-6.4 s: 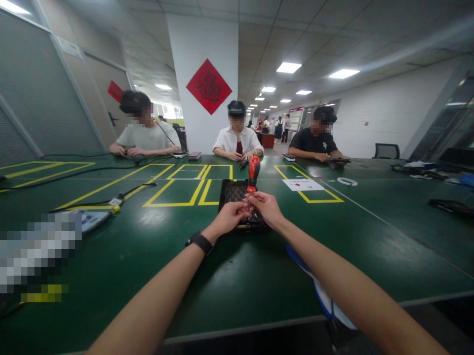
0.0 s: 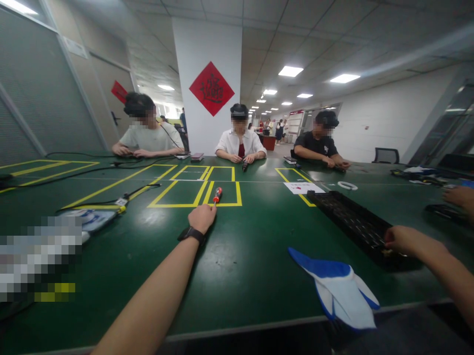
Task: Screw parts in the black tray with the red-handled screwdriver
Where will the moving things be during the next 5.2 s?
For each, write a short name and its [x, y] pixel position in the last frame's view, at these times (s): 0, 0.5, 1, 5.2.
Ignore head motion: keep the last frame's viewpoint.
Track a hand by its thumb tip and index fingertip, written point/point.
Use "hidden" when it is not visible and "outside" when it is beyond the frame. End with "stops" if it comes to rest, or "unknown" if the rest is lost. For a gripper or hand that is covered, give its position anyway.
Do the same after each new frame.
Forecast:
small metal part with gold ribbon cable: hidden [395, 251] hidden [350, 218]

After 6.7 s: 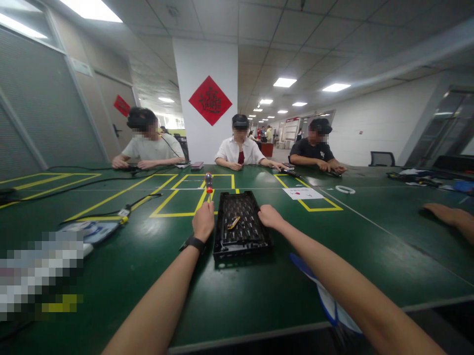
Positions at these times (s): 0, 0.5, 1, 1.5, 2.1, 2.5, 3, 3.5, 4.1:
red-handled screwdriver: [210, 190] [255, 190] [267, 209] [268, 216] stops
small metal part with gold ribbon cable: [234, 223] [235, 223] [235, 223] [236, 220] [238, 216] [238, 240] stops
left hand: [213, 205]/[213, 210] [241, 208]/[238, 215] [219, 216]/[222, 207] [222, 217]/[223, 205] [222, 214]/[224, 205] [224, 217]/[225, 205] [224, 216]/[228, 205] [223, 216]/[230, 213] [224, 218]/[231, 218]
right hand: [262, 214]/[262, 218] [249, 189]/[244, 194] [265, 209]/[271, 215] [232, 219]/[238, 211] [243, 221]/[240, 218] [243, 239]/[240, 237] stops

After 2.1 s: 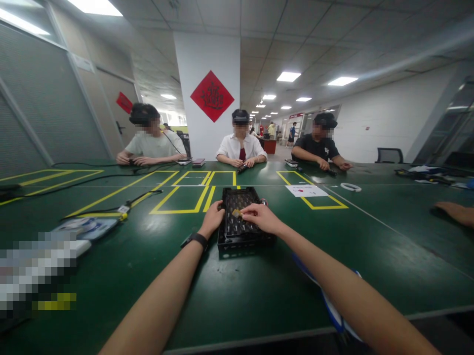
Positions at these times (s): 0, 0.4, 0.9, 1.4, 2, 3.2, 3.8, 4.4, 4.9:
small metal part with gold ribbon cable: [238, 213] [237, 238] stops
left hand: [222, 211]/[224, 202] [224, 214]/[225, 201] [223, 213]/[228, 201] [223, 213]/[230, 210] [223, 215]/[231, 215] stops
right hand: [243, 218]/[240, 215] [242, 237]/[240, 235] stops

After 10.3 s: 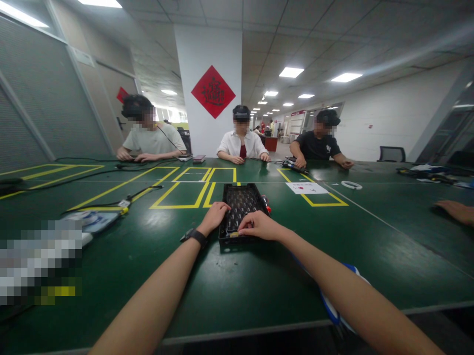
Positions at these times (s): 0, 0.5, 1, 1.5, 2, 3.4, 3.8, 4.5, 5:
red-handled screwdriver: [269, 209] [269, 209] [269, 209] [269, 209] [269, 209] [269, 209] [269, 209] [263, 188] [259, 191]
right hand: [241, 235]/[240, 232] [241, 235]/[239, 233] [241, 234]/[240, 232] [241, 235]/[240, 233] [241, 235]/[239, 233] [247, 217]/[246, 217] [270, 214]/[274, 217] [256, 194]/[255, 196] [254, 196]/[252, 200]

